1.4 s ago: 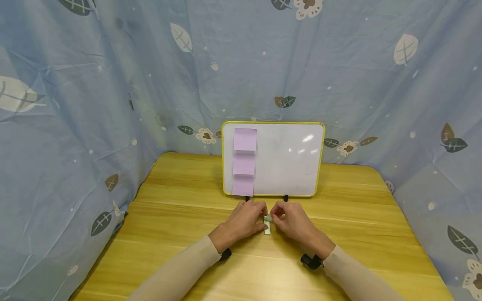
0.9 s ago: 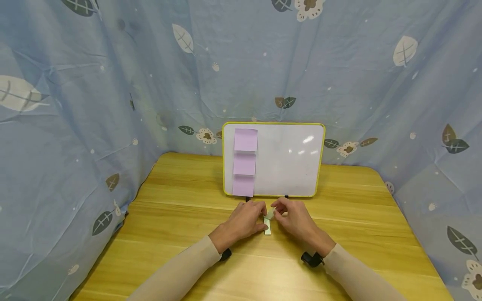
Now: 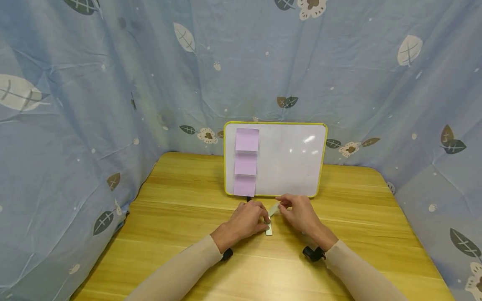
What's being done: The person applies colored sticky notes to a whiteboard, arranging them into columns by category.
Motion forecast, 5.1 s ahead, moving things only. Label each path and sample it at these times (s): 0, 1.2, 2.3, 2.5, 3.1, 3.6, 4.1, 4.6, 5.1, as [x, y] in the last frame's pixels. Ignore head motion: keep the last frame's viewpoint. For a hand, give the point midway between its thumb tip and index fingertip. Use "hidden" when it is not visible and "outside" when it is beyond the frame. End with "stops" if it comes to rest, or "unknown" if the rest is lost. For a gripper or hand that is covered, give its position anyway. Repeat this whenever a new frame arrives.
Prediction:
light green sticky note strip: [274, 209] [281, 196] [279, 167] [279, 160] [276, 148] [275, 141] stops
left hand: [266, 228] [267, 229] [271, 208] [270, 193] [262, 151] [261, 132] [265, 128] [268, 128] [270, 127]
right hand: [276, 203] [285, 192] [284, 170] [282, 167] [277, 157] [274, 150] stops

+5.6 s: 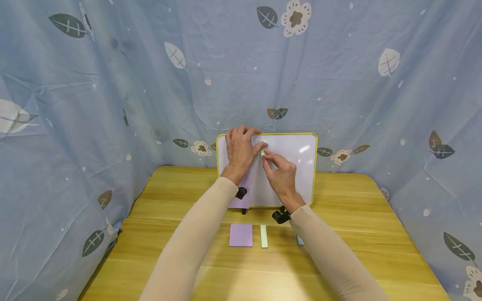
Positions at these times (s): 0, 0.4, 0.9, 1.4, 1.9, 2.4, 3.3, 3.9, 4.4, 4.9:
left hand: [262, 138] [262, 136] [262, 137] [260, 140] [258, 144] [257, 155] [255, 182] [253, 201] [253, 212] [253, 223]
right hand: [261, 157] [262, 157] [263, 159] [265, 164] [264, 169] [264, 176] [265, 194] [262, 210] [261, 218] [261, 231]

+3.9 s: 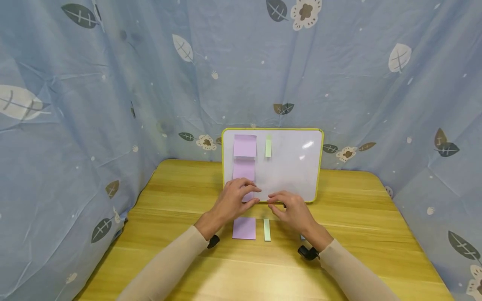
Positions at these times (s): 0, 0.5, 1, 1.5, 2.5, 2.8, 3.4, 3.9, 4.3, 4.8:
light green sticky note strip: [267, 230] [267, 230] [267, 230] [267, 230] [267, 230] [267, 230] [267, 229] [268, 225] [268, 224] [269, 220]
left hand: [258, 196] [257, 207] [258, 218] [260, 224] [260, 226] [260, 226] [262, 227] stops
right hand: [266, 205] [265, 213] [265, 226] [263, 234] [263, 236] [263, 235] [265, 228] [266, 225] [269, 223] [272, 218]

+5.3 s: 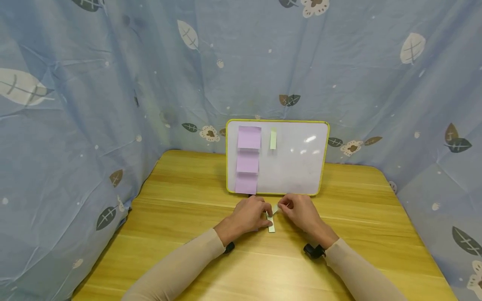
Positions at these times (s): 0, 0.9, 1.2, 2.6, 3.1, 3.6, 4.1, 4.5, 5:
light green sticky note strip: [275, 210] [279, 200] [278, 191] [279, 167] [276, 165] [273, 162] stops
left hand: [269, 221] [268, 224] [268, 223] [270, 200] [266, 177] [262, 158] [263, 155] [264, 152] [269, 139]
right hand: [277, 206] [284, 199] [284, 194] [282, 179] [277, 175] [273, 170] stops

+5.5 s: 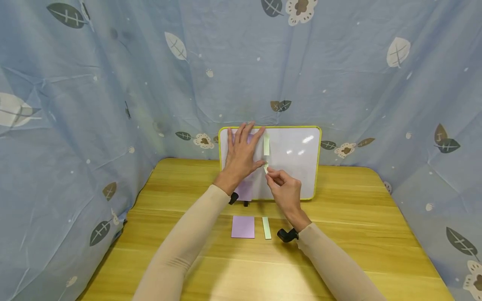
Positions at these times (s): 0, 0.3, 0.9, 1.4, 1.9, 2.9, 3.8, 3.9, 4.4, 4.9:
left hand: [263, 145] [264, 145] [267, 143] [267, 144] [266, 145] [262, 147] [259, 163] [258, 166] [257, 183] [256, 200]
right hand: [265, 176] [264, 177] [263, 177] [263, 177] [264, 179] [268, 182] [268, 189] [268, 190] [266, 200] [266, 208]

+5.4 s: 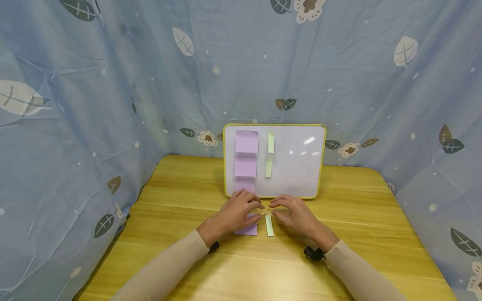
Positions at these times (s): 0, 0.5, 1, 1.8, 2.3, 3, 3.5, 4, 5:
left hand: [260, 214] [263, 225] [263, 226] [262, 226] [262, 225] [265, 226] stops
right hand: [269, 211] [269, 216] [267, 225] [266, 232] [268, 229] [266, 224] [269, 221] [270, 218] [273, 216]

